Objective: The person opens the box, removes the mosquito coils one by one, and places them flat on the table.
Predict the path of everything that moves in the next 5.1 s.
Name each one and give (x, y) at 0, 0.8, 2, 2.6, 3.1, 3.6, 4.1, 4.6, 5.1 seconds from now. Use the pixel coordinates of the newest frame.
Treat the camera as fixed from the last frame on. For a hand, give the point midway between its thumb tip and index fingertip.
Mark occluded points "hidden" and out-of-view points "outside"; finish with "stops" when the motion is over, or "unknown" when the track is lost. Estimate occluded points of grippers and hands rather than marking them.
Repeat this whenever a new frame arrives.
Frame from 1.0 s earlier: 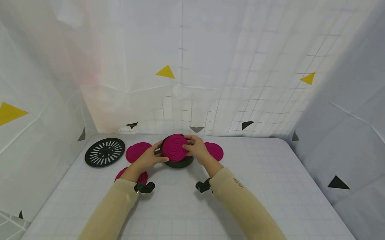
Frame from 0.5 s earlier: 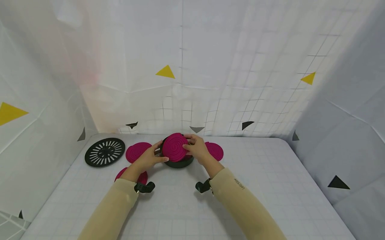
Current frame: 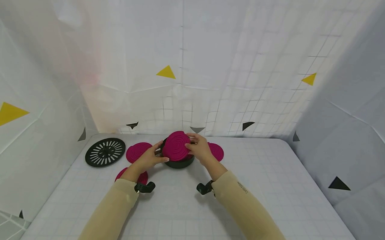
magenta mosquito coil: (178, 145) (188, 144) (213, 143) (225, 146) (232, 148) (238, 149) (241, 150) stops
right hand: (189, 140) (201, 138) (227, 139) (239, 143) (247, 146) (253, 148) (256, 149) stops

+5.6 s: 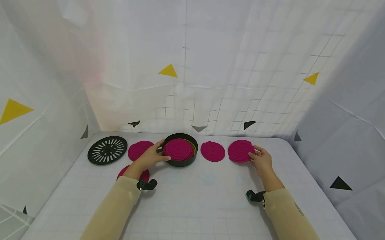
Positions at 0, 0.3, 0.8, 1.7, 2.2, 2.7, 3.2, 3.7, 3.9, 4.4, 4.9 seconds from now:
right hand: (256, 149) (255, 150) (255, 153) (255, 155) (257, 157) (256, 155) (252, 153) (243, 153) (239, 154) (228, 154) (218, 153)

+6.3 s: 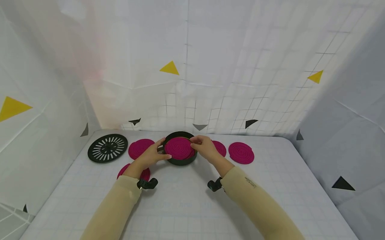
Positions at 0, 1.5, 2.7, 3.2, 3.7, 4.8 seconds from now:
right hand: (195, 143) (186, 141) (189, 138) (188, 138) (189, 139) (194, 135)

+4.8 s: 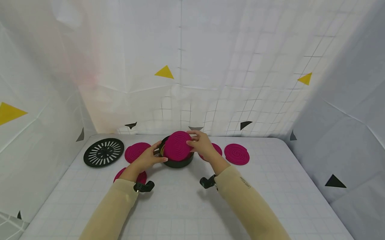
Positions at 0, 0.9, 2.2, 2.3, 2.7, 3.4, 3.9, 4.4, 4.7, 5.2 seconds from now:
magenta mosquito coil: (179, 146) (190, 144) (215, 145) (217, 145) (224, 146) (241, 148) (250, 150) (259, 151) (263, 151) (266, 151)
right hand: (190, 138) (203, 137) (229, 140) (231, 140) (239, 141) (255, 146) (265, 148) (274, 150) (279, 150) (281, 151)

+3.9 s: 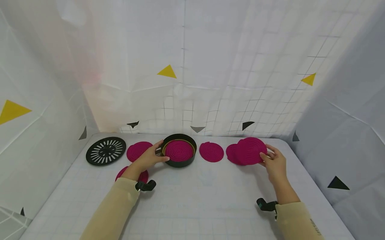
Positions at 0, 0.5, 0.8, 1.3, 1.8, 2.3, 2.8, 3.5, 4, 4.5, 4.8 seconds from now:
magenta mosquito coil: (252, 151) (261, 152) (265, 152) (268, 152) (267, 152) (267, 154) stops
right hand: (268, 149) (277, 150) (281, 151) (284, 151) (283, 151) (282, 155) (282, 158) (284, 159) (283, 159) (277, 157) (273, 156)

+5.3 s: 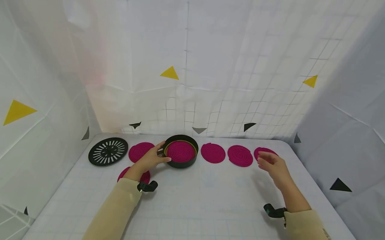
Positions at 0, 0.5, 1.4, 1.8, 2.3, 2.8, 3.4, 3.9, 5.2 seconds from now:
right hand: (263, 155) (250, 153) (222, 148) (209, 145) (200, 141) (193, 140) (187, 141) stops

